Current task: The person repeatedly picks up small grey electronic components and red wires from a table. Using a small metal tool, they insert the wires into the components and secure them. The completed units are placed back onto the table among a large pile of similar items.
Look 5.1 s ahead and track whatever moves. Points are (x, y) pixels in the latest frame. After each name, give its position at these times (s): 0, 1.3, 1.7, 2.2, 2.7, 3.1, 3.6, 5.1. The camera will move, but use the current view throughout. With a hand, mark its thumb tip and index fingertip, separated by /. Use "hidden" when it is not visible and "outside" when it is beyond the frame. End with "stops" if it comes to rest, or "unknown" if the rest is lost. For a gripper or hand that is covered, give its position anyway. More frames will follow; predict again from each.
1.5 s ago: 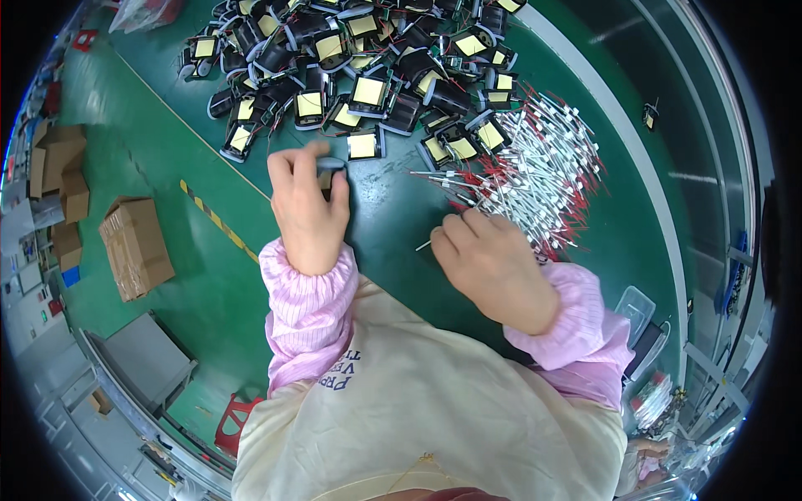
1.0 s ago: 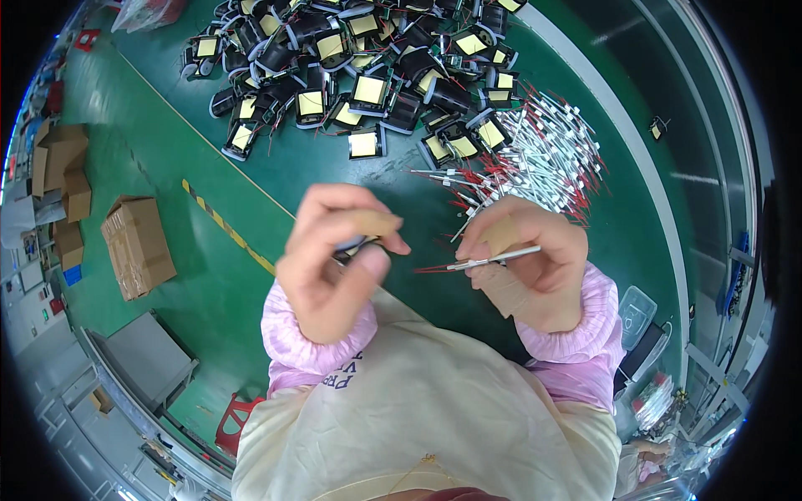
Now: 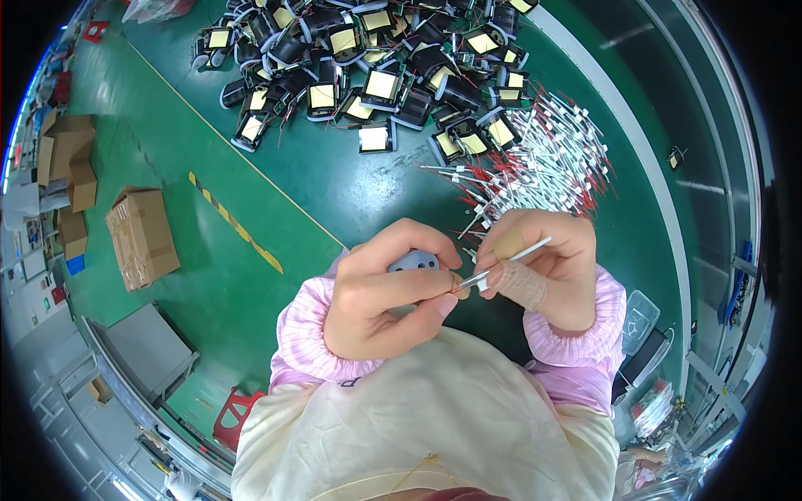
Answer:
black component with grey cap and yellow pad: (414, 264) (439, 270) (440, 282) (441, 286) (442, 285) (443, 284) (441, 282) (434, 276)
white stem with red wires: (486, 273) (545, 278) (534, 293) (533, 301) (523, 302) (518, 303) (515, 300) (506, 293)
left hand: (444, 292)/(453, 288) (448, 273)/(451, 205) (448, 281)/(449, 214) (447, 284)/(444, 206) (445, 282)/(447, 210) (446, 281)/(448, 208) (438, 280)/(445, 200) (443, 281)/(438, 183)
right hand: (484, 280)/(485, 260) (479, 278)/(495, 266) (476, 286)/(487, 273) (477, 291)/(488, 281) (476, 291)/(486, 277) (474, 292)/(484, 275) (471, 292)/(482, 275) (466, 285)/(476, 269)

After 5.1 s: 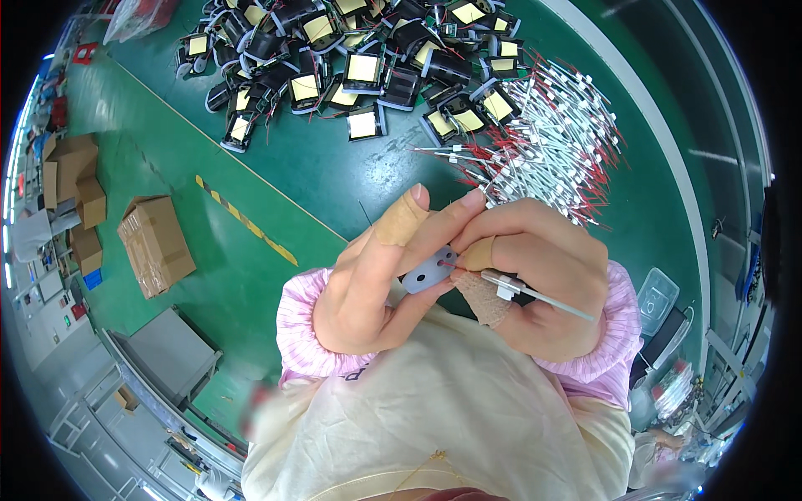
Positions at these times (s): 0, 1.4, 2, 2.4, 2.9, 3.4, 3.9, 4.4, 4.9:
black component with grey cap and yellow pad: (427, 269) (430, 271) (418, 269) (415, 276) (434, 261) (463, 249) (686, 100) (691, 118) (691, 118)
black component with grey cap and yellow pad: (365, 124) (365, 124) (365, 124) (365, 124) (365, 124) (365, 124) (366, 124) (373, 162) (377, 227)
white stem with red wires: (509, 284) (496, 281) (475, 272) (460, 258) (466, 251) (478, 246) hidden hidden hidden
left hand: (443, 271)/(417, 169) (443, 267)/(417, 177) (441, 279)/(460, 213) (461, 293)/(451, 231) (441, 278)/(440, 229) (464, 275)/(453, 227) (358, 149)/(379, 107) (373, 178)/(373, 136) (350, 237)/(370, 175)
right hand: (466, 276)/(473, 259) (460, 273)/(469, 256) (471, 275)/(472, 262) (469, 270)/(477, 252) (473, 263)/(480, 247) (479, 260)/(490, 246) (691, 122)/(687, 105) (494, 219)/(491, 211) (510, 268)/(516, 247)

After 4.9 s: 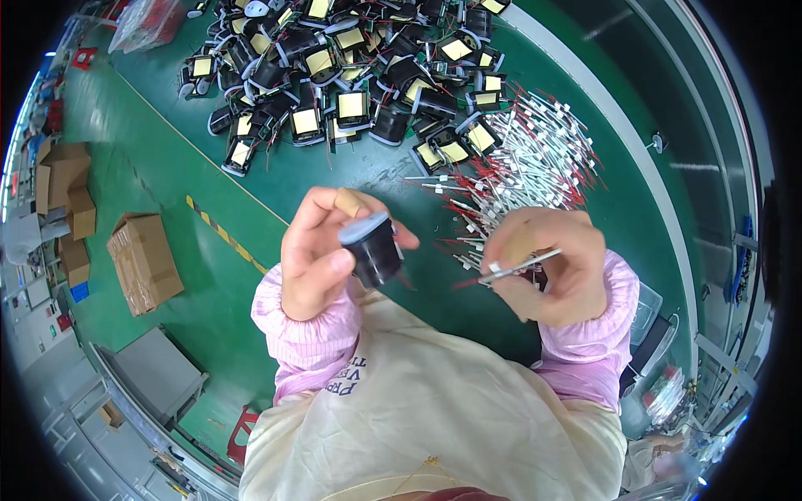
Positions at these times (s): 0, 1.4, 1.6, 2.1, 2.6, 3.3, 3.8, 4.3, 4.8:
black component with grey cap and yellow pad: (372, 249) (400, 253) (386, 260) (386, 276) (375, 252) (429, 288) (432, 295) (433, 299) (439, 300)
white stem with red wires: (505, 272) (491, 278) (495, 275) (513, 276) (537, 232) (531, 293) (528, 313) (526, 320) (521, 321)
left hand: (349, 258)/(366, 202) (422, 298)/(426, 292) (426, 296)/(433, 286) (413, 288)/(425, 249) (420, 257)/(396, 219) (453, 293)/(432, 254) (455, 295)/(438, 269) (460, 304)/(438, 270) (459, 301)/(448, 270)
right hand: (493, 284)/(497, 264) (484, 304)/(489, 263) (448, 301)/(450, 272) (454, 286)/(460, 276) (479, 245)/(482, 232) (468, 292)/(477, 281) (465, 305)/(480, 291) stops

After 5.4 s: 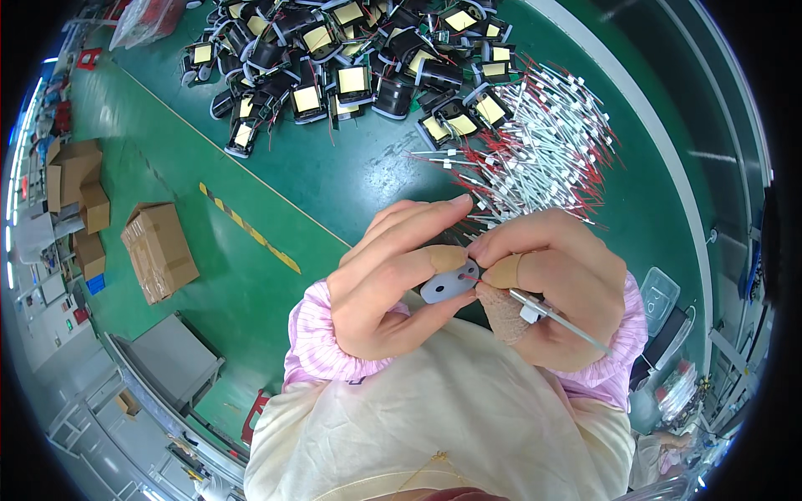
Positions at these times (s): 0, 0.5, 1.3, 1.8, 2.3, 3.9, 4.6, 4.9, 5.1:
black component with grey cap and yellow pad: (449, 279) (450, 283) (455, 288) (457, 287) stops
left hand: (469, 294)/(461, 248) (471, 294)/(467, 251) (470, 304)/(462, 252) (473, 298)/(472, 257) (469, 299)/(465, 253) (471, 295)/(475, 251) stops

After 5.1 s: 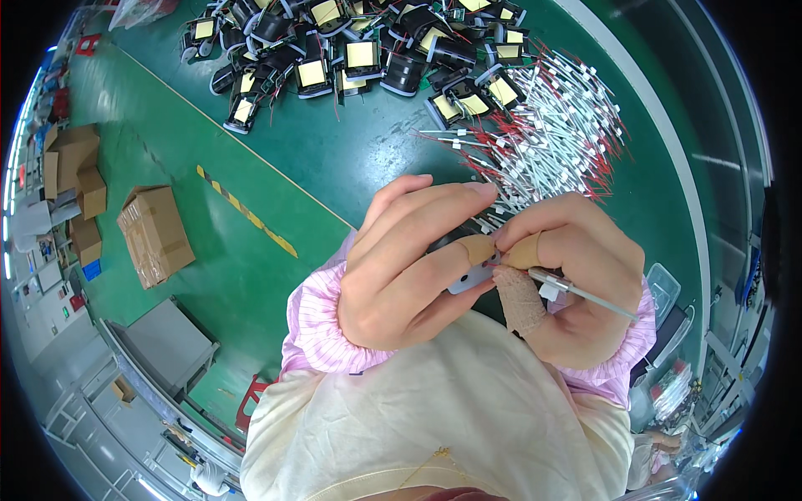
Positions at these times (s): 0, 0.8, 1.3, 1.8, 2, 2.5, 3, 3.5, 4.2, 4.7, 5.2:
black component with grey cap and yellow pad: (472, 272) (473, 264) (472, 267) (463, 265) (452, 262) (443, 253) (436, 242) (447, 267) (541, 131) (620, 128) (697, 134)
black component with grey cap and yellow pad: (312, 76) (312, 76) (312, 76) (312, 76) (312, 76) (312, 76) (312, 76) (312, 76) (312, 76) (316, 79) (311, 128)
white stem with red wires: (553, 282) (559, 292) (556, 297) (534, 291) (521, 275) (499, 241) (490, 233) (486, 262) (579, 135) hidden hidden
left hand: (482, 279)/(489, 236) (485, 279)/(485, 238) (484, 275)/(488, 238) (482, 271)/(485, 235) (475, 271)/(465, 232) (468, 267)/(473, 221) (468, 262)/(467, 205) (456, 289)/(464, 233) (437, 183)/(430, 138) (327, 95)/(312, 81) (333, 155)/(293, 117)
right hand: (505, 269)/(515, 260) (508, 271)/(518, 268) (505, 266)/(519, 269) (485, 273)/(505, 252) (495, 303)/(514, 258) (507, 247)/(507, 225) (493, 259)/(498, 224) (488, 279)/(493, 259) (588, 145)/(582, 139) (649, 112)/(650, 105) (495, 237)/(490, 227)

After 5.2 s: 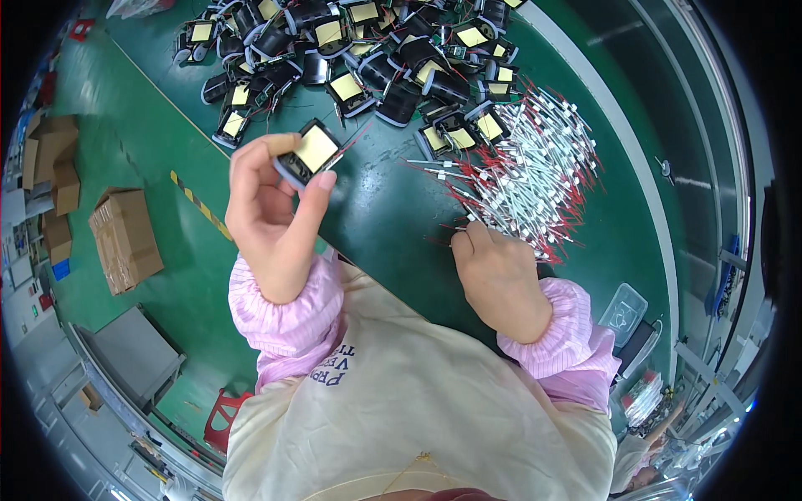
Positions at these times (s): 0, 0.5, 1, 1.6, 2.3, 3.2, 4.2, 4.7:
black component with grey cap and yellow pad: (309, 154) (323, 235) (396, 270) (387, 277) (407, 257) (427, 270) (428, 285) (433, 288)
white stem with red wires: (461, 229) (487, 225) (453, 267) (483, 267) (536, 250) (532, 277) (514, 305) (520, 307)
left hand: (327, 181)/(290, 140) (250, 238)/(303, 133) (440, 289)/(428, 282) (415, 283)/(426, 280) (435, 275)/(442, 238) (450, 286)/(403, 245) (454, 298)/(410, 274) (446, 304)/(408, 261)
right hand: (472, 262)/(467, 253) (494, 233)/(495, 225) (476, 283)/(473, 264) (500, 272)/(503, 249) (475, 270)/(479, 257) (465, 279)/(478, 266) (461, 292)/(477, 283) (465, 287)/(474, 287)

